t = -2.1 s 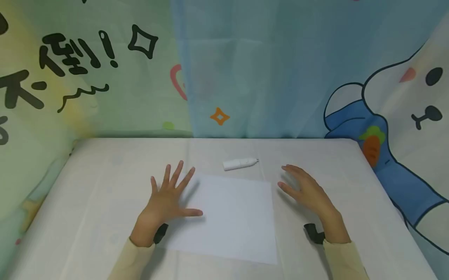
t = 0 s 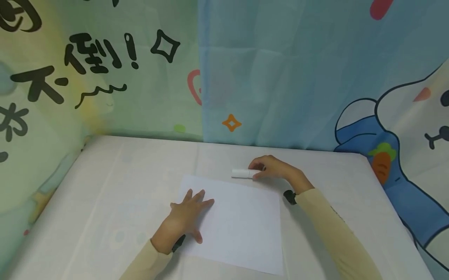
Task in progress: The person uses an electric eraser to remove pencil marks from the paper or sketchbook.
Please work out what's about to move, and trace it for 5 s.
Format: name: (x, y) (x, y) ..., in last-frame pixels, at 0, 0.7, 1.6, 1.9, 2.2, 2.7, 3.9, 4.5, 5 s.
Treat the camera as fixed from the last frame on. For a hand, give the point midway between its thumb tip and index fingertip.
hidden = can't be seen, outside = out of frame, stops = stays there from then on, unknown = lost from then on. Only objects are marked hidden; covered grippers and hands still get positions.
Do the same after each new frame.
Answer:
white electric eraser: (248, 173) (246, 172) (247, 175) (250, 173) (254, 167) (267, 155) (272, 180) stops
right hand: (264, 173) (262, 170) (262, 174) (265, 171) (268, 166) (279, 157) (282, 179) (279, 180) (279, 178)

